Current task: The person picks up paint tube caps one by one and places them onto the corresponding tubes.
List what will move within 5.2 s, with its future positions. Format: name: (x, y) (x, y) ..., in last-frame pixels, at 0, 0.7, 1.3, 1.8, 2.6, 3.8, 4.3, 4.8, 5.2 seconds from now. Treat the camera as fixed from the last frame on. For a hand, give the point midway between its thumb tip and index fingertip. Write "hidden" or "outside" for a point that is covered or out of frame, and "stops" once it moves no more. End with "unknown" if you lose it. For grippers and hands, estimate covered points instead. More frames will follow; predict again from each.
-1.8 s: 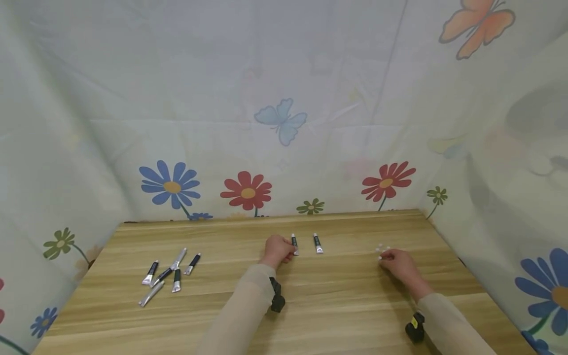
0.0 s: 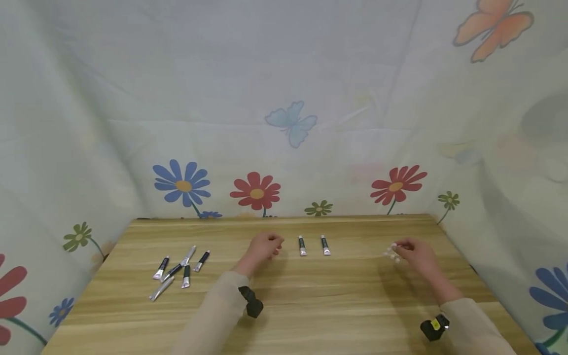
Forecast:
silver paint tube: (162, 288) (162, 288) (162, 288) (166, 286) (166, 286) (228, 249) (263, 242) (284, 246) (292, 250)
small white cap: (394, 246) (390, 239) (385, 237) (381, 236) (379, 222) (340, 230) (322, 230) (308, 236) (303, 238)
left hand: (278, 238) (215, 250) (156, 278) (157, 284) (159, 288) (222, 250) (257, 244) (277, 248) (285, 251)
right hand: (385, 245) (383, 239) (376, 238) (372, 237) (371, 223) (332, 230) (315, 232) (302, 237) (298, 239)

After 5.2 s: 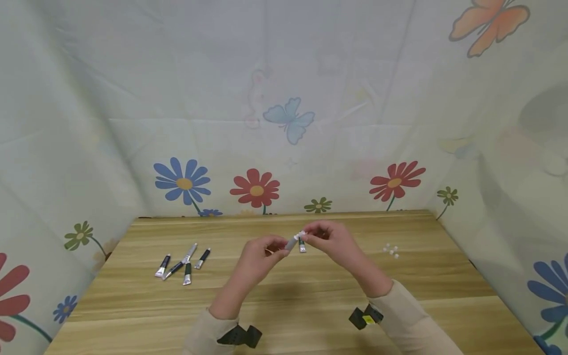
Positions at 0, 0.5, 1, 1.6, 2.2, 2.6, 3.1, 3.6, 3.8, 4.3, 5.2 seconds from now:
silver paint tube: (290, 245) (292, 244) (295, 246) (295, 244) (294, 242) (295, 242) (295, 242) (293, 244) (294, 241) (286, 237) (275, 238)
small white cap: (301, 234) (300, 235) (302, 237) (301, 234) (299, 232) (299, 233) (300, 233) (298, 235) (298, 232) (287, 226) (275, 228)
left hand: (284, 246) (286, 247) (289, 248) (289, 248) (287, 246) (287, 248) (288, 246) (287, 248) (288, 246) (281, 242) (271, 243)
right hand: (296, 234) (294, 237) (293, 237) (294, 236) (293, 235) (294, 235) (292, 235) (291, 236) (291, 233) (307, 226) (379, 231)

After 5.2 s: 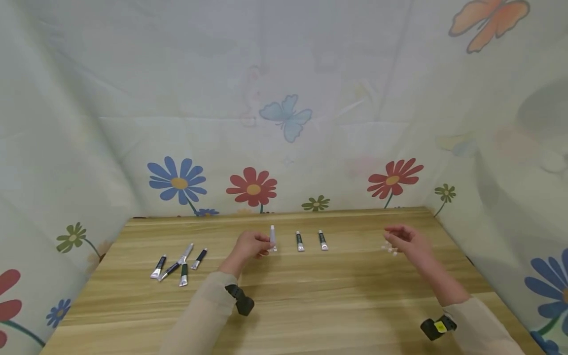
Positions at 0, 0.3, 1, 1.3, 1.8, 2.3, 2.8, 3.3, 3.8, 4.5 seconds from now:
small white cap: (395, 253) (395, 253) (395, 253) (395, 253) (395, 253) (395, 252) (394, 254) (393, 253) (402, 245) (406, 228)
right hand: (376, 230) (387, 236) (394, 246) (393, 248) (390, 250) (389, 252) (389, 253) (389, 252) (396, 243) (398, 225)

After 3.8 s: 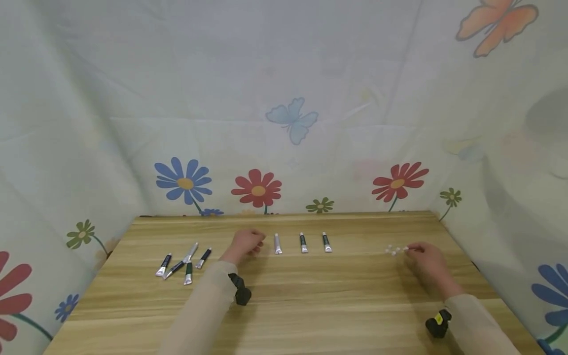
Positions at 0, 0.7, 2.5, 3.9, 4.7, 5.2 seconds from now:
dark green paint tube: (189, 272) (189, 272) (191, 272) (230, 229) (271, 236) (288, 242)
small white cap: (406, 248) (409, 231) (379, 223) (354, 213) (331, 222) (319, 230)
right hand: (400, 246) (402, 229) (370, 222) (346, 213) (324, 223) (313, 232)

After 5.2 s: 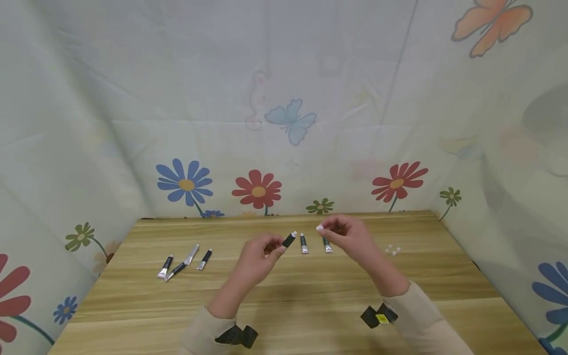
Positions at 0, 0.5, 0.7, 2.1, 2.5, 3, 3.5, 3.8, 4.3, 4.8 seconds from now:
dark green paint tube: (288, 241) (296, 245) (298, 246) (298, 250) (296, 245) (297, 248) (295, 245) (288, 240) (264, 236) (252, 236)
small white cap: (319, 228) (310, 237) (308, 238) (306, 239) (302, 236) (302, 237) (300, 235) (293, 231) (265, 224) (253, 225)
left hand: (280, 245) (287, 250) (289, 250) (291, 252) (288, 250) (290, 251) (287, 250) (280, 246) (260, 242) (249, 243)
right hand: (313, 230) (304, 238) (302, 240) (295, 239) (293, 238) (293, 238) (293, 236) (300, 233) (337, 229) (370, 225)

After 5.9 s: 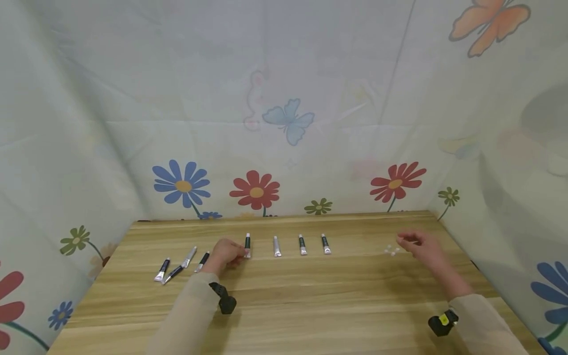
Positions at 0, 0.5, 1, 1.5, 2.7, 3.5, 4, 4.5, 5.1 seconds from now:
dark navy paint tube: (202, 261) (202, 261) (202, 261) (202, 261) (202, 261) (202, 261) (204, 261) (206, 261) (213, 253)
small white cap: (398, 249) (398, 249) (397, 249) (397, 249) (407, 240) (407, 231) (399, 232) (387, 232) (358, 232)
right hand: (389, 235) (393, 242) (394, 245) (392, 248) (399, 240) (398, 232) (389, 234) (377, 235) (350, 236)

